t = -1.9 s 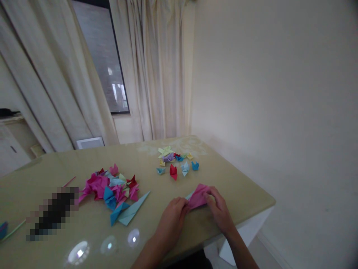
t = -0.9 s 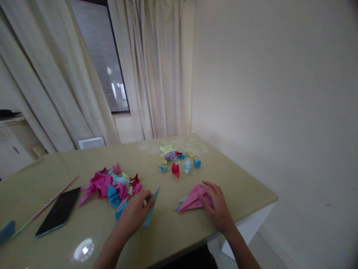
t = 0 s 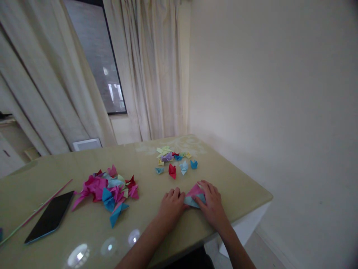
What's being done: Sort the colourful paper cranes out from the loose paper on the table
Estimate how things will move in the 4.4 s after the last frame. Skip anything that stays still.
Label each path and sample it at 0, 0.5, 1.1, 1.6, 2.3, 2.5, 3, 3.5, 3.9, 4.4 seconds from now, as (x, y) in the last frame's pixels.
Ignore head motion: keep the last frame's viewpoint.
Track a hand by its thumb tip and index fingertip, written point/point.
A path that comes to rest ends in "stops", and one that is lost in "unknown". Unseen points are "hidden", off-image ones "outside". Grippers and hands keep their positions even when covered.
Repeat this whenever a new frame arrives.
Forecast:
small pink paper crane: (134, 192) (141, 185) (150, 178) (172, 148) hidden hidden hidden hidden hidden hidden
purple paper crane: (167, 158) (167, 158) (167, 158) (167, 158) (168, 154) (170, 150) (173, 147) (166, 167) hidden hidden
left hand: (185, 206)/(184, 196) (149, 183)/(148, 182) (147, 176)/(149, 177) (135, 179)/(134, 173) (137, 183)/(139, 183) stops
right hand: (195, 194)/(196, 184) (189, 195)/(189, 183) (149, 180)/(149, 173) (173, 150)/(175, 146) (168, 151)/(170, 152) (169, 148)/(172, 151) (175, 146)/(173, 148) (167, 165)/(169, 166) (159, 173)/(157, 168) (160, 162)/(157, 165)

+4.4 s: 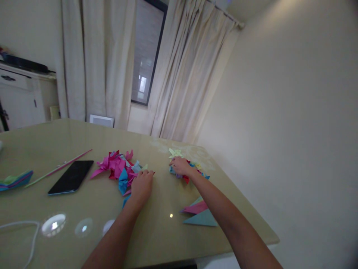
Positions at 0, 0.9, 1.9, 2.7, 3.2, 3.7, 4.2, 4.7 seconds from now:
dark red paper crane: hidden hidden hidden hidden hidden hidden (154, 170) (169, 176)
left hand: (149, 177)/(152, 176) (150, 177)/(152, 177) (149, 178)/(151, 177) (149, 179)/(151, 177) (149, 178)/(151, 177) (149, 179)/(151, 180) (153, 169)/(154, 170) (165, 172)/(166, 173)
right hand: (174, 164)/(170, 165) (175, 161)/(177, 159) (196, 166)/(198, 169) (197, 166)/(199, 165) (195, 163)/(196, 166) (183, 169)/(183, 171) (172, 168)/(172, 166) (173, 173)/(171, 175)

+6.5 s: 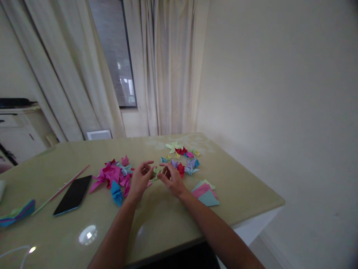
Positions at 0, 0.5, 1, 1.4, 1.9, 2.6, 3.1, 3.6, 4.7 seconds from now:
pale green paper crane: (157, 173) (179, 159) (188, 158) (179, 160) (179, 160) (179, 160) (179, 160) (179, 160) hidden
magenta paper crane: hidden hidden hidden (148, 165) (178, 155) (200, 160) (205, 162) stops
light blue paper crane: hidden hidden hidden (158, 169) (159, 170) (172, 174) stops
light pink folded paper: (142, 184) (142, 184) (142, 184) (142, 184) (142, 184) (142, 184) (146, 182) (138, 164) (205, 191)
left hand: (156, 167)/(154, 163) (140, 168)/(140, 164) (137, 172)/(140, 169) (144, 162)/(142, 157) (155, 169)/(156, 164) (157, 172)/(161, 164) (150, 179)/(147, 182) (144, 160)/(150, 160) (188, 206)/(201, 193)
right hand: (157, 174)/(159, 166) (180, 163)/(178, 153) (189, 161)/(190, 150) (184, 158)/(183, 154) (178, 159)/(178, 156) (196, 155)/(199, 150) (161, 178)/(157, 172) (152, 185)/(155, 169) (207, 193)/(209, 183)

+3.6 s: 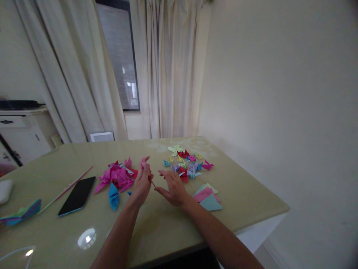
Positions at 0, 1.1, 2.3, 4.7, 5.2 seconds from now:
light pink folded paper: (144, 166) (209, 194) (202, 196) stops
small blue paper crane: (137, 198) (137, 198) (160, 184) hidden hidden
large blue paper crane: (114, 197) (114, 197) (114, 197) (114, 197) (131, 193)
left hand: (148, 162)/(153, 163) (190, 210)/(203, 197) (157, 183)/(158, 187) unknown
right hand: (155, 187)/(158, 172) (210, 197)/(212, 186) (160, 190)/(159, 185) unknown

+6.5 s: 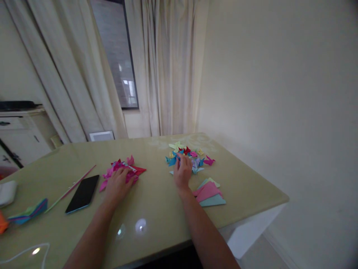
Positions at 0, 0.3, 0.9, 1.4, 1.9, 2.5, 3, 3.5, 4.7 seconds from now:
large blue paper crane: (178, 155) (196, 177) stops
magenta paper crane: hidden (136, 176) (150, 180) (163, 167) (170, 166) (178, 166) stops
large magenta paper star: (112, 175) (112, 175) (112, 175) (112, 175) (126, 170) (146, 174) (153, 169) (146, 174) (166, 145)
left hand: (133, 175)/(132, 172) (141, 177)/(141, 174) (148, 184)/(153, 172) (131, 173)/(132, 164) (120, 170)/(121, 169) (140, 170)/(139, 169) (143, 174)/(147, 165) (146, 173)/(147, 176) (121, 178)/(122, 178)
right hand: (179, 159)/(176, 154) (171, 164)/(169, 158) (148, 182)/(152, 174) (163, 168)/(161, 165) (164, 168)/(161, 164) (141, 190)/(150, 163) (156, 170)/(155, 177) (151, 173)/(153, 177) (156, 152)/(158, 151)

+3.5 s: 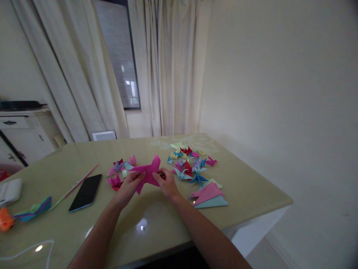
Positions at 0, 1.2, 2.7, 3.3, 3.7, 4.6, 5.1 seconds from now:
large magenta paper star: (148, 173) (168, 145) (173, 145) stops
magenta paper crane: (115, 182) hidden (149, 175) (173, 166) stops
small light green paper crane: hidden hidden hidden hidden (129, 173) (142, 172) (155, 166)
left hand: (149, 172)/(149, 175) (123, 177)/(124, 177) (147, 170)/(147, 168) (130, 178)/(130, 175) (128, 176)/(130, 174) (139, 169)/(140, 170) (139, 171)/(140, 172)
right hand: (153, 173)/(155, 176) (158, 152)/(160, 150) (148, 177)/(151, 170) (161, 170)/(166, 168) (157, 173)/(158, 173) (144, 180)/(148, 171) (159, 163)/(159, 163)

